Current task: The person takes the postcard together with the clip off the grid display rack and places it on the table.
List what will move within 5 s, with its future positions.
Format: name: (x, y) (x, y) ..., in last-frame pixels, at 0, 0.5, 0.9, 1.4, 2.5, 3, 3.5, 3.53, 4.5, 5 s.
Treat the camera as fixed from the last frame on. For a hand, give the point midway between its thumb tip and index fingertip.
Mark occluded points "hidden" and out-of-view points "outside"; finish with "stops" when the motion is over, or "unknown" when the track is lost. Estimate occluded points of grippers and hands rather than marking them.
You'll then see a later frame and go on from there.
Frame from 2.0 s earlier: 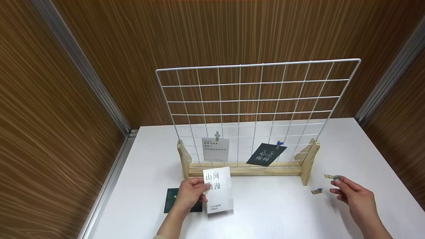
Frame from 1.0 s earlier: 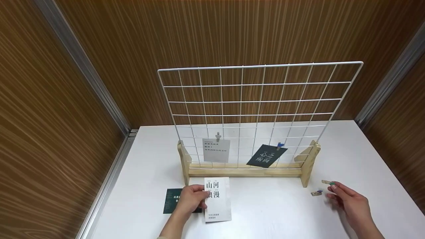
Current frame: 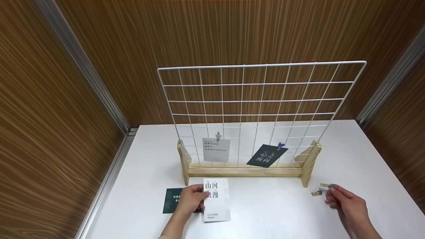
left hand: (212, 187) (212, 188) (211, 187) (211, 188) (211, 186) (209, 189) (208, 175) (207, 174) (204, 148) (206, 145)
right hand: (331, 186) (333, 188) (332, 188) (332, 188) (332, 188) (332, 188) (333, 187) (334, 187) (324, 167) (294, 155)

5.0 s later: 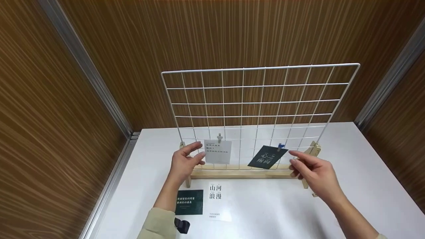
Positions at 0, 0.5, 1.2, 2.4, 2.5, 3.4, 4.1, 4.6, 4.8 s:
right hand: (293, 156) (263, 147) (239, 136) (222, 135) stops

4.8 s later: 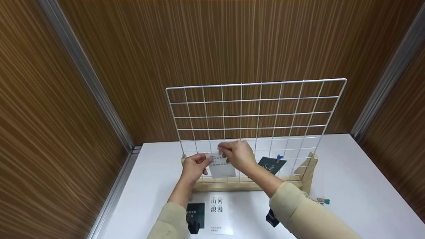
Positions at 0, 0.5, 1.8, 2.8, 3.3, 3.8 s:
white postcard with small text lines: (221, 165) (221, 164) (219, 165) (220, 171) (222, 177) (221, 184)
wooden clip with white decoration: (220, 151) (220, 150) (221, 150) (231, 154) (241, 162) (248, 170)
left hand: (216, 156) (216, 156) (214, 156) (214, 161) (217, 167) (216, 173)
right hand: (222, 147) (222, 146) (224, 146) (237, 150) (248, 158) (254, 166)

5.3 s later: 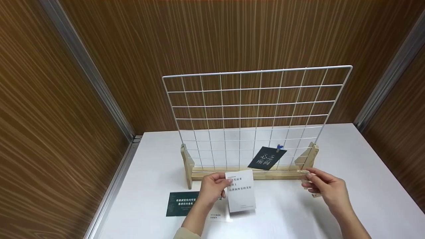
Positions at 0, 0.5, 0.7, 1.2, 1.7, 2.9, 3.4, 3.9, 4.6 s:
white postcard with small text lines: (240, 191) (243, 193) (244, 195) (245, 198) (249, 201) (251, 201) stops
wooden clip with white decoration: (303, 171) (321, 175) (325, 177) (331, 181) (334, 187) (331, 195) stops
left hand: (235, 177) (238, 178) (239, 180) (241, 182) stops
right hand: (310, 169) (327, 173) (331, 175) (337, 178) (341, 185) (340, 194) stops

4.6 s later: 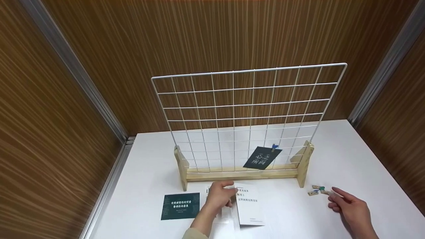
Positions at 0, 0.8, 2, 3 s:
left hand: (239, 184) (239, 171) (263, 149) (268, 148)
right hand: (336, 191) (336, 191) (311, 155) (287, 146)

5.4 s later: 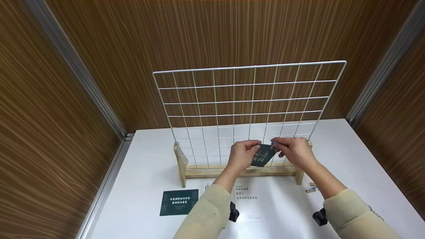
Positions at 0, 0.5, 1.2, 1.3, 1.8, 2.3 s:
dark green postcard with large characters: (263, 155) (263, 155) (263, 155) (264, 155) (267, 153) (265, 168)
wooden clip with blue decoration: (273, 145) (273, 145) (274, 144) (277, 144) (292, 149) (306, 156)
left hand: (264, 142) (264, 142) (264, 142) (264, 142) (266, 143) (263, 155)
right hand: (276, 142) (276, 142) (280, 141) (283, 141) (298, 148) (310, 156)

